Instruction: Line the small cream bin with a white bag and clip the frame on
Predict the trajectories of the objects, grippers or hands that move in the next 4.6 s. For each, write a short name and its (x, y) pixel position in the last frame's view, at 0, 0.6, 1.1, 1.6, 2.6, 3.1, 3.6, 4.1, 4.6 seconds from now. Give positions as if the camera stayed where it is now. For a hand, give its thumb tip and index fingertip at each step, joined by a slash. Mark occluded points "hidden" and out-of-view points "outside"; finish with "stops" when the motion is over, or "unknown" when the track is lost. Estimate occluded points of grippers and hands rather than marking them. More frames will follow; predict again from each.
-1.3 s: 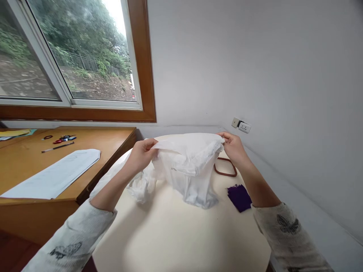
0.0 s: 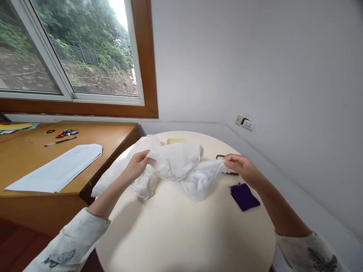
white plastic bag with crumpled paper: (186, 168) (197, 186) (202, 194) (195, 191) (182, 133) (180, 134) (179, 139) (178, 141) (178, 143)
left hand: (154, 155)/(158, 159) (170, 193)/(175, 167) (177, 195)/(181, 184) unknown
right hand: (220, 168)/(220, 174) (219, 187)/(220, 187) (231, 216)/(227, 209) (220, 181)/(218, 190) (192, 129)/(192, 131) (188, 138)/(189, 141) (183, 145)/(180, 144) (183, 148)/(181, 149) (180, 141)/(177, 133)

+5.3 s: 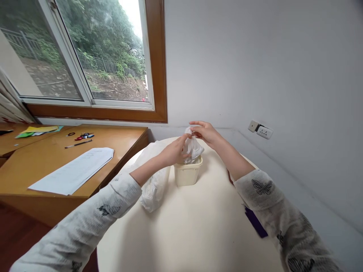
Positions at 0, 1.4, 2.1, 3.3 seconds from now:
white plastic bag with crumpled paper: (192, 148) (205, 146) (202, 143) (181, 130)
right hand: (191, 130)/(189, 124) (212, 105)/(213, 109) (215, 106)/(211, 109) (211, 122)/(210, 119)

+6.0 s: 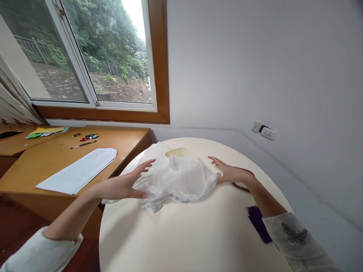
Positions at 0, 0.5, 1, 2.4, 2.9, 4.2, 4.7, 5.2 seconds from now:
white plastic bag with crumpled paper: (180, 176) (180, 177) (184, 174) (192, 188) (198, 189) (194, 198) (194, 202) (197, 203)
small cream bin: (179, 161) (179, 161) (179, 161) (193, 186) (198, 187) (194, 192) (194, 195) (197, 197)
left hand: (146, 194)/(155, 162) (166, 179)/(170, 172) (164, 178)/(170, 173) (177, 179)/(180, 172) (194, 196)/(192, 184) (171, 164)/(178, 159) (174, 175)/(181, 174) (178, 187)/(180, 183)
right hand: (215, 185)/(209, 159) (205, 162)/(202, 161) (204, 147)/(204, 155) (209, 177)/(206, 177) (202, 156)/(201, 163) unknown

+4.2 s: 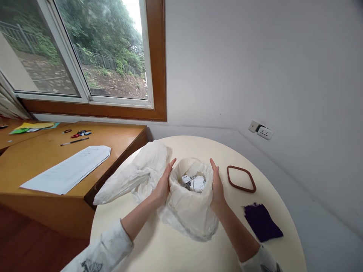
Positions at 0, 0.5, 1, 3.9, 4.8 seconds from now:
white plastic bag with crumpled paper: (191, 199) (191, 203) (195, 205) (189, 190) (191, 188)
small cream bin: (191, 193) (192, 196) (195, 198) (188, 184) (190, 184)
left hand: (168, 163)/(175, 158) (170, 175)/(178, 174) (175, 187)/(177, 183) (182, 194)/(178, 178) (178, 194)/(177, 178)

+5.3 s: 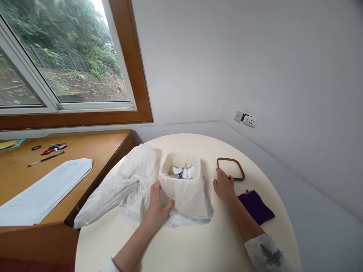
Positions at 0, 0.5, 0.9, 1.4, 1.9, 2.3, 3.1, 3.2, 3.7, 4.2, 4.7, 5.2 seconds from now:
white plastic bag with crumpled paper: (185, 190) (182, 192) (182, 192) (182, 192) (182, 192) (182, 192) (182, 192) (182, 192) (182, 192) (182, 192) (182, 192) (178, 188)
brown bin rim frame: (231, 169) (217, 168) (215, 169) (208, 143) (176, 145) (175, 157) (176, 163) stops
left hand: (170, 198)/(166, 181) (165, 197)/(160, 182) (163, 191)/(161, 175) (154, 163)/(157, 160) (166, 157)/(167, 153) (165, 166)/(164, 172) (168, 172)/(166, 179) (168, 172)/(166, 179) (165, 172)/(167, 176) (165, 172)/(168, 178) (165, 173)/(167, 179) (159, 163)/(162, 159)
right hand: (217, 180)/(216, 169) (214, 179)/(213, 173) (213, 179)/(212, 180) (212, 157)/(210, 157) (195, 160)/(190, 164) (196, 170)/(195, 173) (194, 164)/(191, 157) (193, 163)/(192, 155) (192, 157)/(186, 151) (191, 158)/(186, 152) (191, 158)/(185, 152) (192, 167)/(187, 167)

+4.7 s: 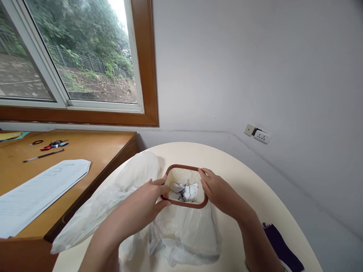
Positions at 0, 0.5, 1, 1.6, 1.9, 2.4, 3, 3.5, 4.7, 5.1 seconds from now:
white plastic bag with crumpled paper: (185, 218) (185, 216) (181, 193) (173, 181) (177, 182) stops
small cream bin: (186, 202) (186, 202) (183, 182) (176, 172) stops
brown bin rim frame: (185, 186) (186, 182) (185, 166) (178, 156) stops
purple cloth: (282, 247) (282, 247) (282, 247) (282, 247) (282, 247) (224, 243) (169, 223) (172, 223) (174, 217) (174, 217)
left hand: (173, 199)/(174, 207) (165, 182)/(168, 176) (163, 197)/(164, 184) (150, 201)/(156, 178) (146, 207)/(154, 178) (143, 223)/(153, 185) (139, 224)/(151, 187) (162, 226)/(172, 210) unknown
right hand: (204, 180)/(196, 169) (205, 192)/(198, 190) (190, 179)/(190, 183) (186, 173)/(187, 160) (251, 225)/(238, 216) outside/(220, 242) (163, 256)/(165, 224) (186, 245)/(183, 220) outside/(202, 271) unknown

